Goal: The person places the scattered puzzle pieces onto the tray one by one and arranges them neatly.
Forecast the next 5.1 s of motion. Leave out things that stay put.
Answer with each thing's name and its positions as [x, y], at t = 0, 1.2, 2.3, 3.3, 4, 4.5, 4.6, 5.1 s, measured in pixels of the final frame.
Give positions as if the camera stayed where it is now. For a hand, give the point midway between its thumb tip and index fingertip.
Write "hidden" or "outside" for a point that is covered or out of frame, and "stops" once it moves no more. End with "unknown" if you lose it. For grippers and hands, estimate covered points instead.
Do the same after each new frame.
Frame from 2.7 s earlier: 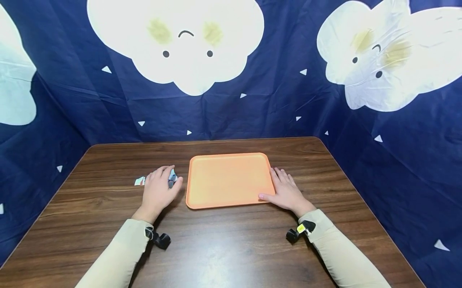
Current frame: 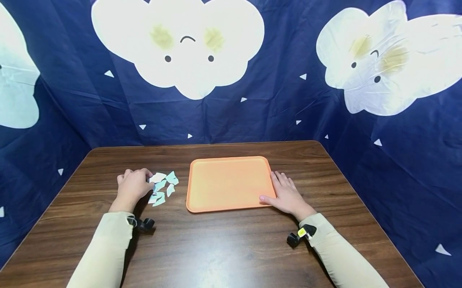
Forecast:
long pale puzzle piece with yellow patch: [155, 178] [176, 168] [199, 165] [209, 166] stops
left hand: [144, 181] [163, 167] [187, 161] [197, 162] stops

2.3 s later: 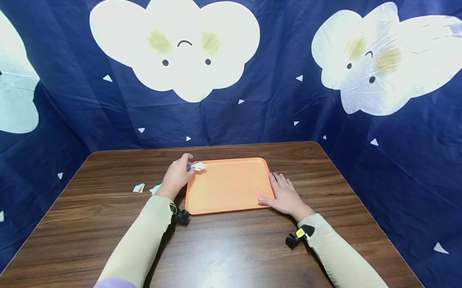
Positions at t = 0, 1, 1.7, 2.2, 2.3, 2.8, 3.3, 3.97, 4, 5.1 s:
long pale puzzle piece with yellow patch: [197, 167] [207, 168] [211, 168] stops
left hand: [186, 163] [196, 163] [199, 164] [200, 165] [200, 165] [199, 165] [187, 166] [170, 174] [170, 175] [166, 175]

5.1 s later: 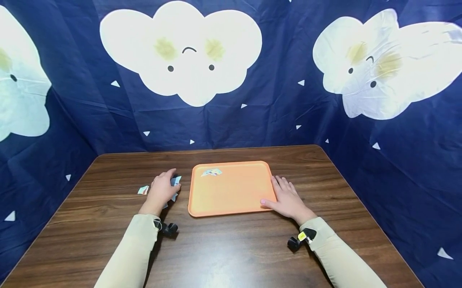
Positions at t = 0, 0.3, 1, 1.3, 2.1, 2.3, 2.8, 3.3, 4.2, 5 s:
light blue triangular puzzle piece: [175, 181] [176, 180] [178, 178] [183, 175] [204, 166] [209, 165] [216, 164] [224, 164] [232, 168] [232, 169]
left hand: [170, 177] [169, 178] [171, 174] [175, 171] [199, 161] [203, 162] [212, 160] [220, 161] [227, 165] [227, 167]

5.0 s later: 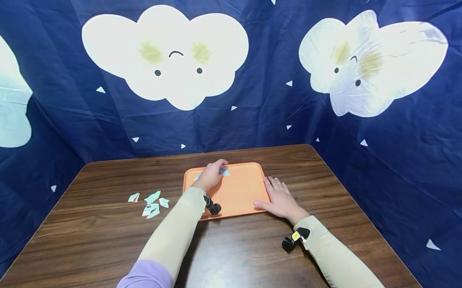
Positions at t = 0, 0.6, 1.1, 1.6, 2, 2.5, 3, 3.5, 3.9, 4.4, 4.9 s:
left hand: [219, 169] [208, 165] [212, 171] [217, 171] [214, 171] [200, 174] [174, 181] [152, 190] [148, 195] [142, 193] [145, 192]

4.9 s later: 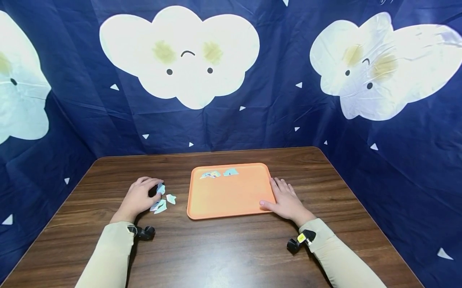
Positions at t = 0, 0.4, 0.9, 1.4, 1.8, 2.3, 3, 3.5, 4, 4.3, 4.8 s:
light blue elongated puzzle piece: [160, 189] [162, 189] [160, 188] [161, 185] [170, 182] [181, 180] [198, 173] [213, 172] [225, 171] [231, 171] [241, 171]
left hand: [153, 188] [154, 189] [154, 188] [156, 187] [164, 184] [177, 181] [195, 174] [210, 172] [221, 172] [226, 171] [236, 171]

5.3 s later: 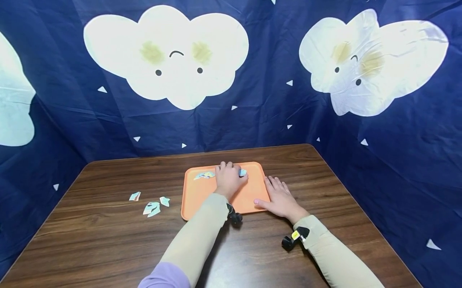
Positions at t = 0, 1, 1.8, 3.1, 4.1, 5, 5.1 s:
left hand: [237, 174] [240, 183] [242, 181] [168, 181] [142, 205] stops

